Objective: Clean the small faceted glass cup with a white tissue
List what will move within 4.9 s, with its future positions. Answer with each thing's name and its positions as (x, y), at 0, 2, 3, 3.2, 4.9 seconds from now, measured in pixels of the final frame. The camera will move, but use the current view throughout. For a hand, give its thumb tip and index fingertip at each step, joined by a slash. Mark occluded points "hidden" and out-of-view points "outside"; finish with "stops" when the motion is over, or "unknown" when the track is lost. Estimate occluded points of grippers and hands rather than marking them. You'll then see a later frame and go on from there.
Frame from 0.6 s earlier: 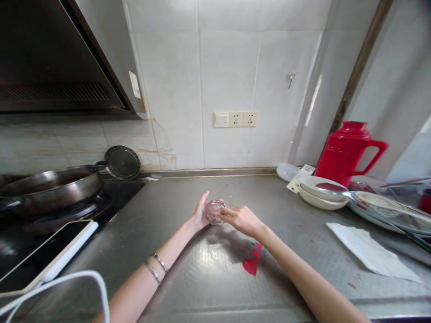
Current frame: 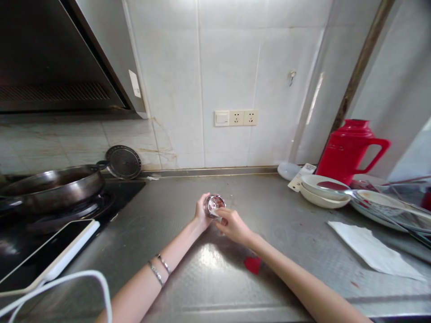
right hand: (216, 222)/(213, 221) (224, 221)/(218, 220) (226, 215)/(220, 216) (226, 215)/(218, 215) (221, 205)/(227, 217)

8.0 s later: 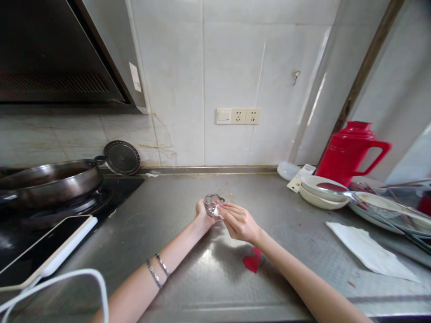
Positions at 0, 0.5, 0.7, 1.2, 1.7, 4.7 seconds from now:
small faceted glass cup: (213, 205) (217, 206) (218, 207) (222, 215) (222, 214) hidden
small piece of white tissue: (217, 211) (211, 215) (211, 213) (213, 210) (221, 201) (215, 203)
left hand: (207, 200)/(216, 200) (209, 202)/(217, 203) (208, 203)/(217, 204) (216, 205)/(224, 208) (217, 204)/(226, 206) unknown
right hand: (226, 218)/(214, 214) (220, 221)/(208, 215) (218, 220)/(207, 213) (221, 215)/(212, 209) (227, 206)/(221, 204) (224, 206)/(213, 206)

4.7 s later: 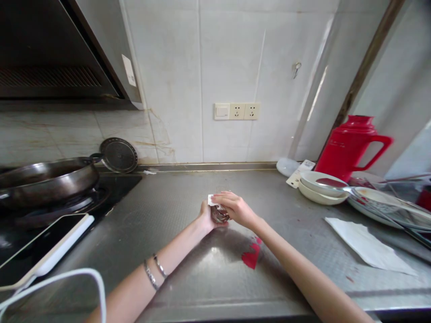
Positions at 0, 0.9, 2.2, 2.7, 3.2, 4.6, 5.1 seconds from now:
small faceted glass cup: hidden hidden hidden (215, 207) hidden (216, 206) (224, 193)
small piece of white tissue: (212, 200) (222, 198) (209, 203) (211, 198) (222, 196) (230, 209) (230, 201)
right hand: (221, 203)/(210, 203) (233, 202)/(219, 203) (220, 210)/(206, 207) (222, 205)/(210, 202) (230, 197)/(221, 199) (221, 203)/(218, 209) (230, 190)/(228, 187)

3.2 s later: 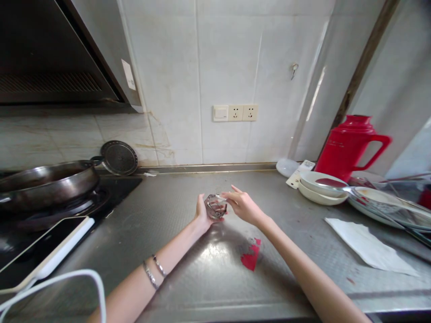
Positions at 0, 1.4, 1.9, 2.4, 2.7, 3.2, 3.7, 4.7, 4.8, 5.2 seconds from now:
small faceted glass cup: hidden (215, 207) (224, 194) (217, 195) (215, 194) (216, 201) (217, 205) stops
small piece of white tissue: (221, 197) (229, 211) (229, 202) (229, 195) (229, 191) (233, 189) (221, 189) (222, 191) stops
right hand: (229, 198)/(220, 201) (220, 204)/(217, 210) (229, 192)/(227, 189) (222, 198)/(220, 189) (227, 194)/(224, 188) (231, 185)/(234, 194) (220, 190)/(216, 191) (225, 193)/(220, 201) (225, 193)/(220, 202) (226, 196)/(221, 197)

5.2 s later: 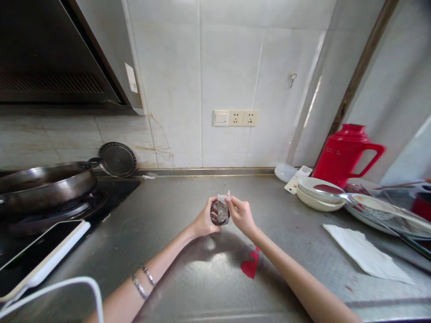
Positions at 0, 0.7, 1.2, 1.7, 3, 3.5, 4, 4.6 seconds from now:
small piece of white tissue: (223, 199) (223, 197) (220, 203) (221, 202) (223, 196) (223, 198) (219, 201) (216, 206)
right hand: (227, 201)/(221, 203) (225, 201)/(221, 204) (224, 209)/(215, 206) (224, 205)/(219, 209) (226, 199)/(224, 208) (226, 200)/(223, 208) (223, 205)/(216, 204) (223, 211)/(214, 206)

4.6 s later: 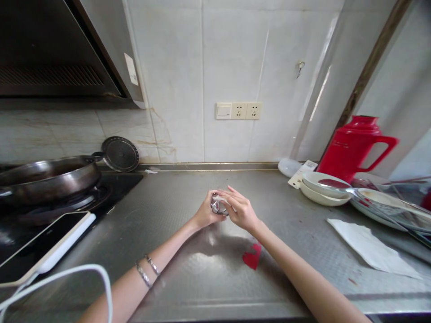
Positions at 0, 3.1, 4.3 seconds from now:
small piece of white tissue: (218, 198) (223, 199) (228, 195)
right hand: (225, 204)/(216, 199) (227, 204)/(218, 198) (229, 201)/(223, 193)

